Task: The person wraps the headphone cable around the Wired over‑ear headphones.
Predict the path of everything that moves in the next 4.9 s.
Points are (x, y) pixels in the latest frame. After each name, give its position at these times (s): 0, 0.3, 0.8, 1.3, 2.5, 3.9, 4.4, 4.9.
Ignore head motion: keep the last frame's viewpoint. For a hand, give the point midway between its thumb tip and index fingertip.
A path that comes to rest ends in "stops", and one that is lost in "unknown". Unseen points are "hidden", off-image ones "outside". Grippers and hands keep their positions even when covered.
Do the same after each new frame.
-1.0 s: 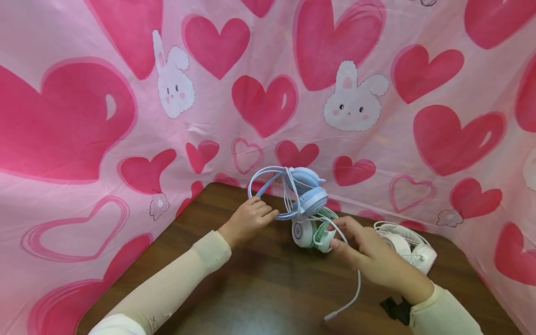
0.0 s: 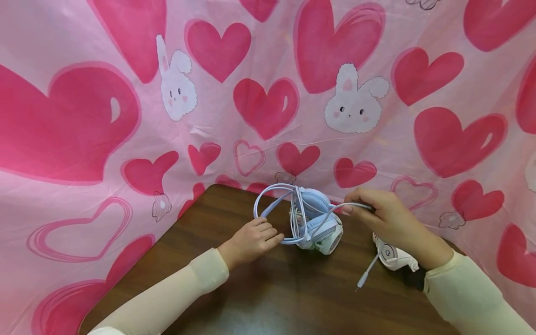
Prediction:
light blue wired over-ear headphones: (302, 214) (302, 218) (320, 241) (326, 260) (336, 270) (341, 255) (345, 232) (342, 212)
left hand: (279, 239) (279, 244) (285, 262) (288, 277) (291, 288) (295, 277) (303, 259) (311, 240)
right hand: (346, 214) (346, 209) (351, 203) (356, 204) (355, 206) unknown

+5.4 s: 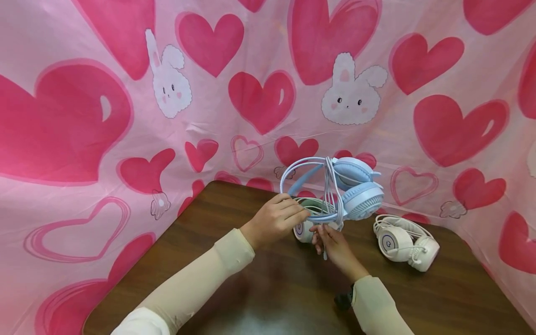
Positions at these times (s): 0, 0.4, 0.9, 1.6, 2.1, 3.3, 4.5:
light blue wired over-ear headphones: (335, 190) (326, 179) (315, 178) (308, 186) (312, 192) (313, 215) (312, 220)
left hand: (309, 218) (302, 206) (294, 204) (290, 209) (293, 215) (293, 238) (292, 244)

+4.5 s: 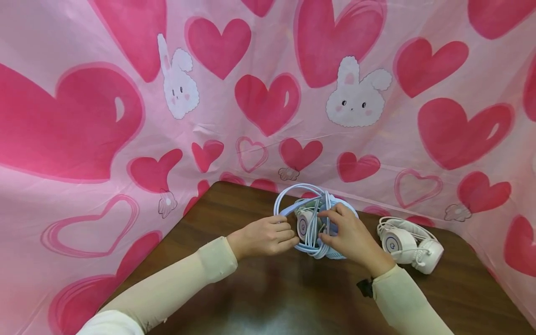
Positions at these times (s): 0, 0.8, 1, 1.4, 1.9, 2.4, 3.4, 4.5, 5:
light blue wired over-ear headphones: (317, 220) (326, 243) (327, 249) (327, 252) (328, 254) (328, 258) (332, 256) (335, 245) (344, 244)
left hand: (296, 243) (291, 249) (287, 248) (283, 245) (282, 245) (281, 248) (284, 234) (312, 273) (294, 259)
right hand: (319, 228) (328, 219) (330, 219) (332, 219) (335, 220) (335, 225) (341, 222) (348, 209) (358, 207)

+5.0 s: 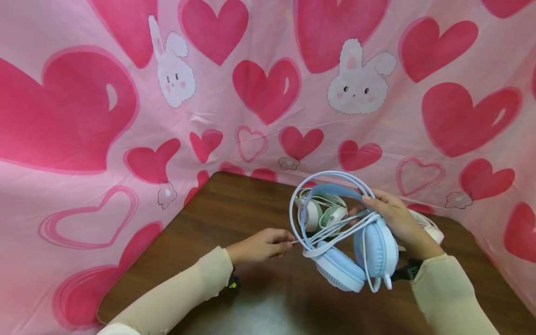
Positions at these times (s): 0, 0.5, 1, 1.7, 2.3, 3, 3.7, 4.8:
light blue wired over-ear headphones: (346, 234) (344, 232) (340, 234) (337, 234) (329, 236) (324, 225) (319, 221) (285, 212)
left hand: (295, 250) (287, 251) (298, 246) (299, 254) (302, 249) (303, 230) (297, 216) (264, 196)
right hand: (360, 198) (360, 198) (356, 201) (352, 203) (340, 204) (348, 202) (347, 205) (313, 201)

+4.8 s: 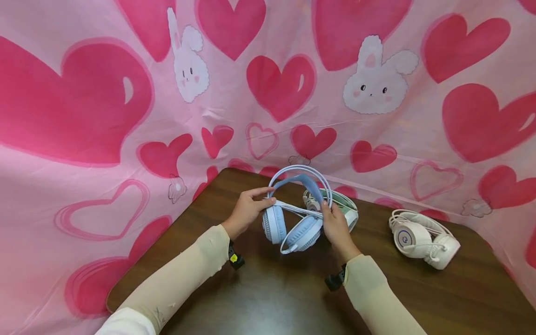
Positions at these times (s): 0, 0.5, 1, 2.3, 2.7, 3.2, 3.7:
light blue wired over-ear headphones: (296, 212) (281, 206) (272, 200) (256, 194) stops
left hand: (274, 196) (262, 188) (254, 182) (242, 178) (239, 178) (237, 180) (234, 177)
right hand: (324, 203) (309, 200) (295, 198) (272, 192) (270, 191) (271, 191) (275, 198)

